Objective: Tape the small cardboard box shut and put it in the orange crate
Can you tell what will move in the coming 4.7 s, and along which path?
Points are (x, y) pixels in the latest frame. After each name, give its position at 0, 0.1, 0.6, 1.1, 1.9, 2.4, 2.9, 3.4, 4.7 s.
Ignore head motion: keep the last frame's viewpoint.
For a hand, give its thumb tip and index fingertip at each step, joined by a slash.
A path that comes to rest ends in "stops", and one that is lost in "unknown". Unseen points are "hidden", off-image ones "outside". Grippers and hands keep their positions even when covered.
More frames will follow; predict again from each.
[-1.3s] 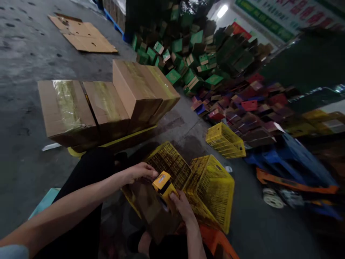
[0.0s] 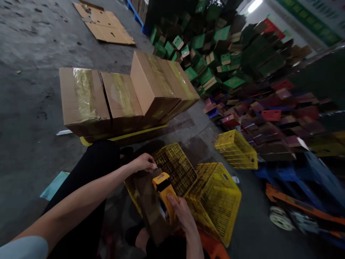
yellow tape dispenser: (166, 194) (167, 195) (163, 200) (162, 200) (163, 201) (163, 201) (163, 201) (164, 205) hidden
small cardboard box: (154, 210) (154, 210) (154, 210) (154, 210) (154, 210) (154, 210) (155, 213) (158, 217) (156, 215)
left hand: (158, 168)/(156, 167) (157, 168)/(155, 167) (148, 161)/(149, 161) (146, 163)/(147, 163) (148, 168)/(149, 169) (147, 166)/(151, 162) (154, 172)/(153, 172) (149, 198)/(159, 179) (149, 194)/(160, 185)
right hand: (169, 193)/(167, 205) (169, 194)/(167, 206) (166, 198)/(162, 210) (164, 197)/(159, 205) (164, 198)/(159, 208) (165, 198)/(161, 209) (165, 198)/(162, 209) (166, 199)/(162, 212) unknown

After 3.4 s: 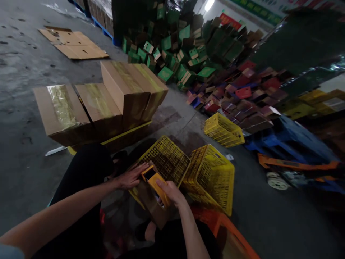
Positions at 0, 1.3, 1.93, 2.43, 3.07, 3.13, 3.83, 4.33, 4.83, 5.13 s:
yellow tape dispenser: (157, 185) hidden hidden (163, 197) (170, 208) (171, 209) (169, 209) (171, 213) (175, 219) (175, 220)
left hand: (142, 182)/(149, 166) (143, 181)/(151, 170) (142, 182)/(151, 170) (146, 195)/(155, 178) (146, 194)/(155, 177) (147, 195)/(155, 178) (149, 208)/(158, 186) (150, 216)/(161, 191) (152, 218)/(163, 192) (152, 222)/(164, 195)

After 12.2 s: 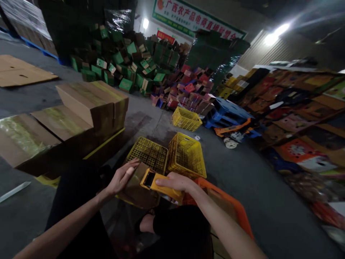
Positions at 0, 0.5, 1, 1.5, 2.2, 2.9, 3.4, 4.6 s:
yellow tape dispenser: (162, 186) (156, 189) (168, 196) (169, 200) (177, 206) (173, 207) (178, 211) (168, 197)
small cardboard box: (139, 186) (138, 187) (139, 184) (142, 188) (146, 183) (146, 182) (148, 178) (144, 183)
left hand: (132, 170)/(138, 165) (130, 198)/(139, 177) (132, 191)/(141, 174) (136, 207)/(146, 181) (146, 209)/(156, 178) (153, 217)/(164, 186) (154, 207)/(164, 180) (137, 166)/(139, 175)
right hand: (157, 182)/(165, 191) (152, 184)/(159, 197) (164, 191)/(171, 204) (166, 195)/(171, 208) (174, 200)/(176, 212) (172, 202)/(172, 210) (178, 205)/(177, 210) (166, 193)/(168, 201)

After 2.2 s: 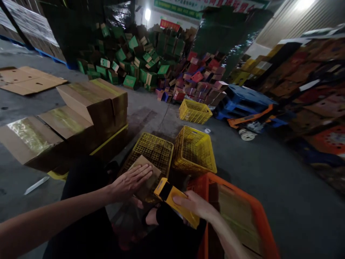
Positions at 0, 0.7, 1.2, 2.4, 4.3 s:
yellow tape dispenser: (176, 202) (173, 203) (179, 208) (167, 193) (154, 180)
small cardboard box: (143, 178) (143, 177) (145, 173) (145, 178) (148, 184)
left hand: (144, 205)/(153, 173) (150, 213)/(162, 181) (151, 203)/(162, 175) (136, 161)/(139, 171) (141, 191)/(142, 169)
right hand: (172, 195)/(176, 208) (171, 198)/(172, 206) (178, 201)/(179, 206) (164, 188)/(168, 196) (150, 176)/(156, 182)

